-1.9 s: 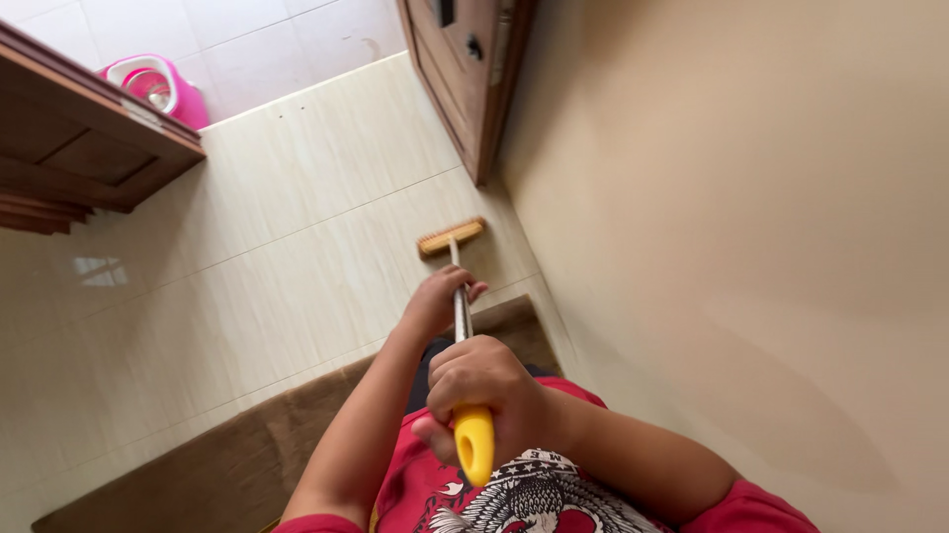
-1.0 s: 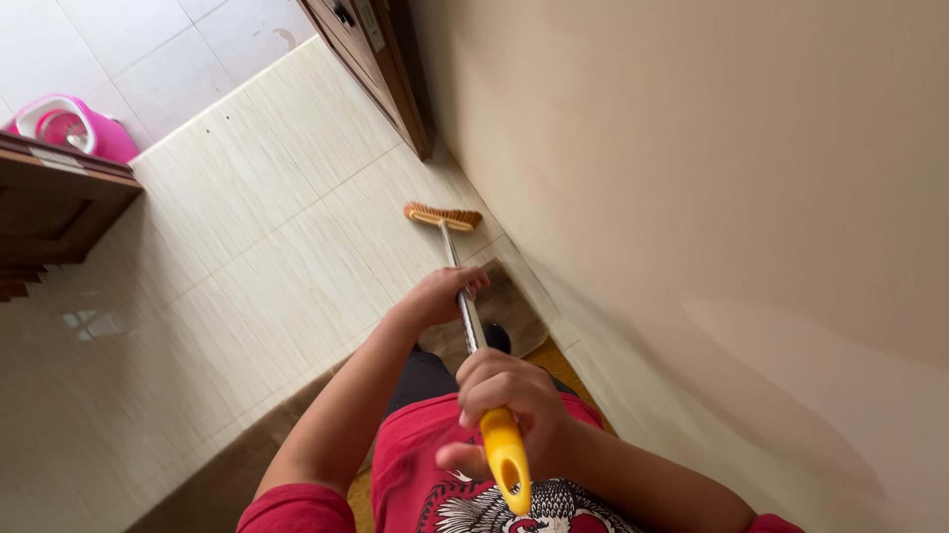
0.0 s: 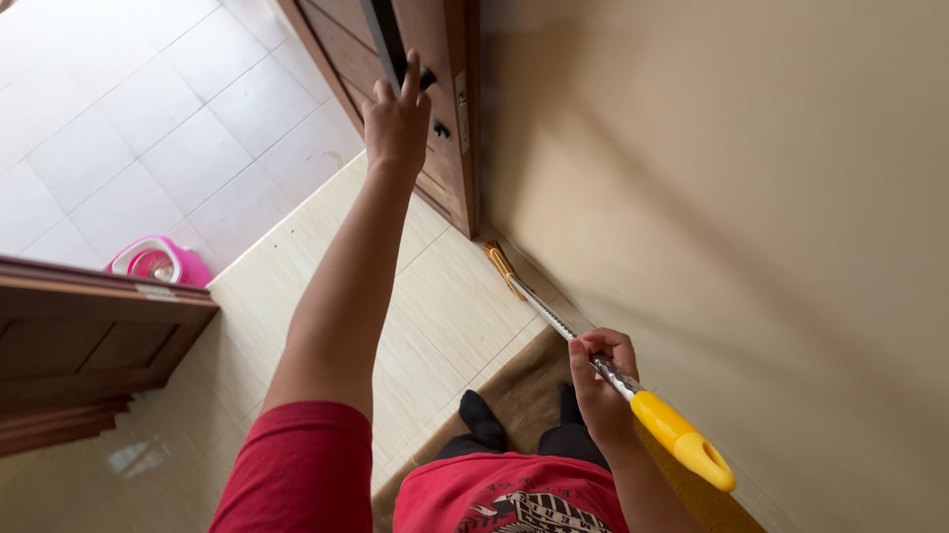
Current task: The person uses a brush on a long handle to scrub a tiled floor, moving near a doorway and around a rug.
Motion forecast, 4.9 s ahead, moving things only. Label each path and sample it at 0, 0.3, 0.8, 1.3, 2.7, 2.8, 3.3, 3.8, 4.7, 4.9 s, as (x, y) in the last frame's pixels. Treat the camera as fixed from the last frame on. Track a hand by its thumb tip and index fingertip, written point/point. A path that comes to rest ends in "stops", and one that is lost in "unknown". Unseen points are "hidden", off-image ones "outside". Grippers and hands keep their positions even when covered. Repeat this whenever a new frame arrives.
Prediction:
long-handled brush with yellow grip: (569, 336) (553, 327) (529, 359) (531, 312) (450, 157) (450, 156) (454, 171) (456, 206) (507, 460) (508, 443)
wooden door with black bar handle and lock: (408, 96) (395, 93) (328, 108) (227, 111) (232, 77) stops
left hand: (402, 133)/(416, 94) (398, 143)/(404, 103) (353, 197)/(325, 155) (297, 201)/(219, 180) (530, 143)/(506, 158) (525, 136)/(502, 153) (531, 152)/(501, 185) (516, 209)/(499, 227) outside outside
right hand: (574, 346)/(585, 340) (563, 338)/(567, 326) (521, 364)/(524, 349) (509, 305)/(502, 301) (439, 171)/(436, 168) (441, 167)/(440, 173) (446, 190)/(434, 188) (448, 215)/(443, 213) (482, 414)/(487, 407) (484, 399)/(497, 385)

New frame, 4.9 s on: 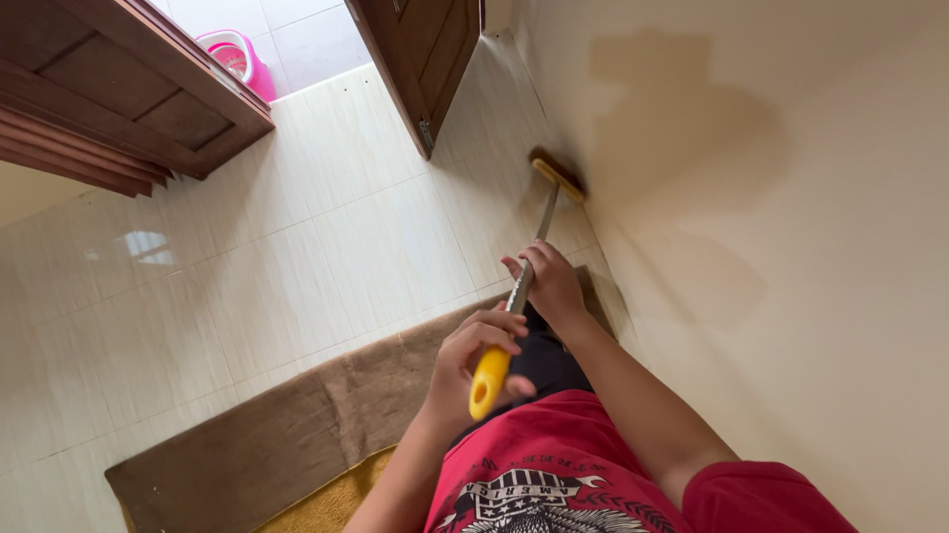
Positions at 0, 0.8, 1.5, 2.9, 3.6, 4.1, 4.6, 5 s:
long-handled brush with yellow grip: (520, 290) (485, 342) (434, 342) (490, 56) (436, 16) (427, 68) (460, 89) (462, 159)
left hand: (539, 383)/(513, 361) (470, 434)/(443, 446) (453, 412)/(422, 439) (488, 33)/(474, 44) outside (415, 49)/(388, 62) (472, 94)/(450, 103) (471, 142)/(453, 168)
right hand: (504, 263)/(521, 257) (483, 316)/(488, 311) (422, 329)/(424, 326) (495, 92)/(490, 80) (457, 42)/(448, 35) (444, 93)/(444, 94) (476, 102)/(465, 90) (473, 173)/(463, 172)

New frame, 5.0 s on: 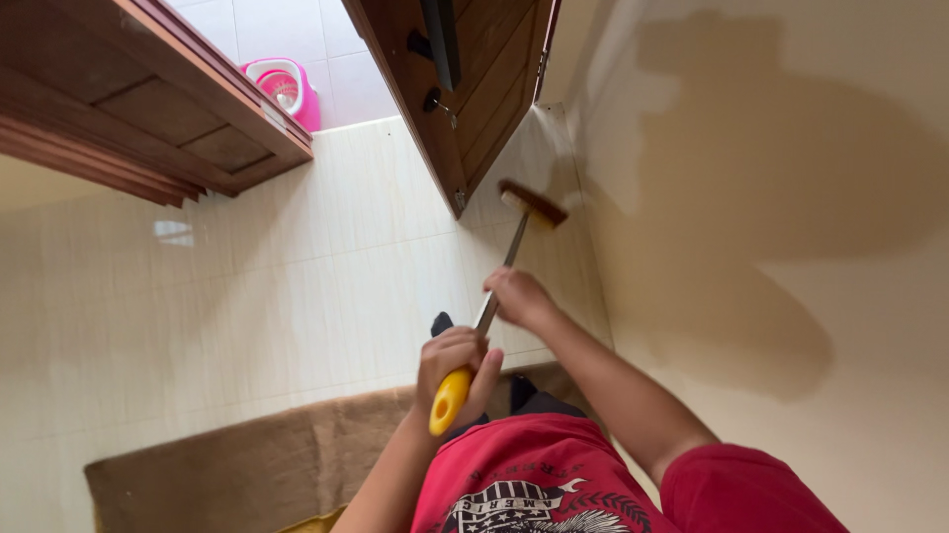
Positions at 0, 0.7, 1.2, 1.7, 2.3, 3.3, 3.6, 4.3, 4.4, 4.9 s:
long-handled brush with yellow grip: (488, 311) (513, 374) (414, 454) outside outside (409, 507) (357, 521) (309, 437) (262, 438) (214, 438)
left hand: (499, 349)/(475, 375) (532, 460)/(507, 481) outside outside outside outside outside (234, 511)/(210, 515) (171, 517)/(146, 524) outside/(77, 501)
right hand: (498, 296)/(487, 293) (516, 339)/(512, 340) (429, 426)/(426, 423) (435, 490)/(425, 485) (406, 502)/(398, 497) (425, 479)/(416, 475) (396, 479)/(384, 472) (355, 417)/(353, 411) (307, 422)/(309, 412) (300, 414)/(288, 394)

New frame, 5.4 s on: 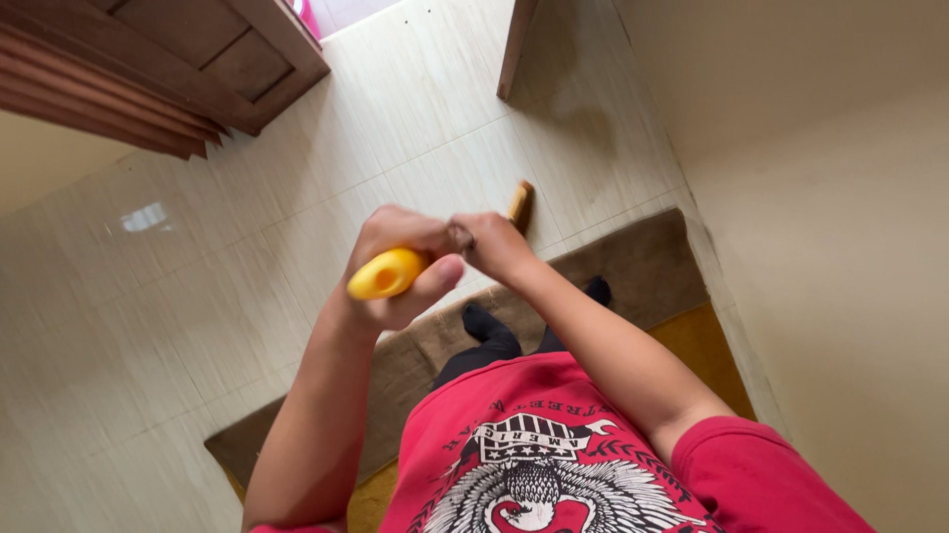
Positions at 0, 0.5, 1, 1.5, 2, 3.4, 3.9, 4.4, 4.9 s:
long-handled brush with yellow grip: (458, 238) (455, 253) (437, 268) (446, 292) (460, 261) (411, 240) (412, 92) outside outside
left hand: (457, 261)/(427, 272) (399, 298)/(429, 244) (483, 291)/(434, 291) (442, 362)/(416, 356) (527, 333)/(480, 341) (428, 299)/(389, 302) (460, 88)/(422, 89) outside outside
right hand: (455, 241)/(447, 234) (457, 256)/(458, 249) (439, 247)/(439, 238) (445, 285)/(436, 265) (450, 251)/(438, 241) (407, 244)/(392, 217) (416, 123)/(406, 120) outside (360, 47)/(358, 46)

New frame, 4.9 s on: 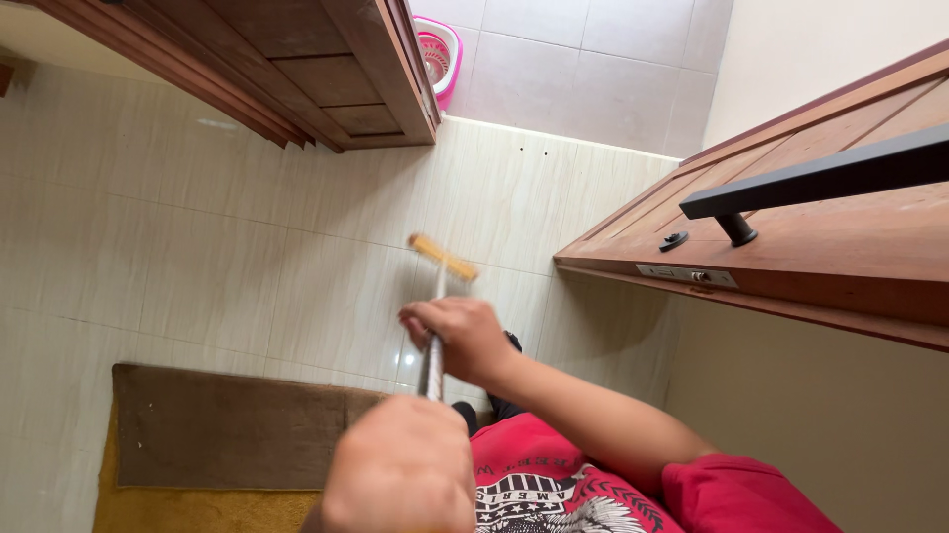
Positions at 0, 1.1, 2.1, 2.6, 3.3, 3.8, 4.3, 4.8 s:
long-handled brush with yellow grip: (433, 363) (490, 145) (537, 164) (561, 89) (681, 102) (697, 59) (715, 5) outside
left hand: (484, 520)/(460, 509) (479, 197)/(444, 186) (501, 212)/(479, 191) (570, 91)/(538, 56) (713, 103)/(686, 75) outside outside outside
right hand: (413, 318)/(412, 315) (502, 132)/(503, 125) (549, 165)/(548, 159) (545, 119)/(556, 108) (644, 137)/(649, 128) (648, 124)/(663, 104) (663, 95)/(678, 74) (684, 35)/(700, 17)

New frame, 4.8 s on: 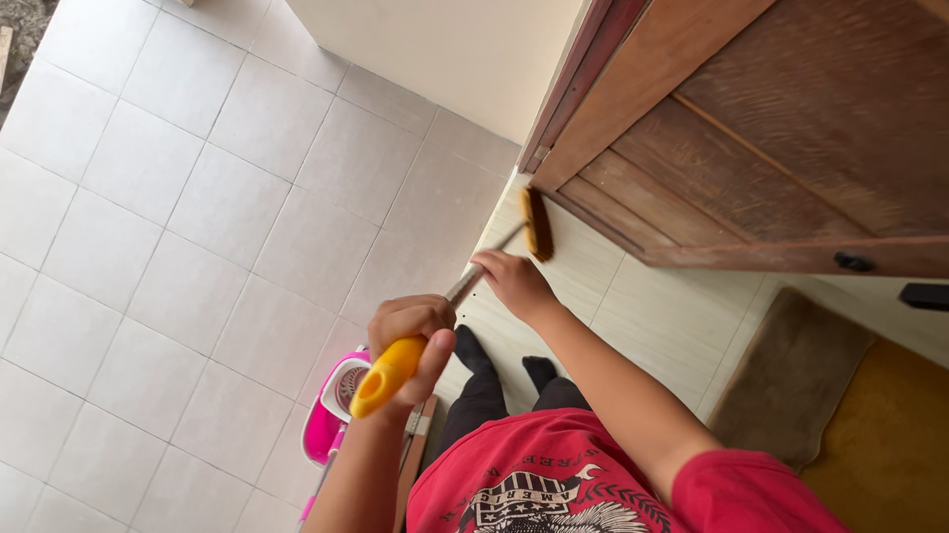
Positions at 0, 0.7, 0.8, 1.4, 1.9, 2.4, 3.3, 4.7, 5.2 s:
long-handled brush with yellow grip: (466, 283) (495, 327) (536, 330) (582, 318) (601, 313) (712, 339) (743, 347) (603, 426) (633, 452)
left hand: (456, 334)/(427, 350) (457, 412)/(418, 397) (511, 399)/(466, 383) (572, 385)/(541, 373) (593, 385)/(568, 377) (722, 405)/(702, 402) (800, 406)/(778, 416) outside outside
right hand: (485, 274)/(474, 257) (513, 320)/(513, 302) (548, 324)/(550, 306) (584, 307)/(591, 290) (601, 304)/(607, 286) (694, 327)/(704, 310) (725, 333)/(718, 328) (596, 391)/(593, 372) (598, 403)/(598, 405)

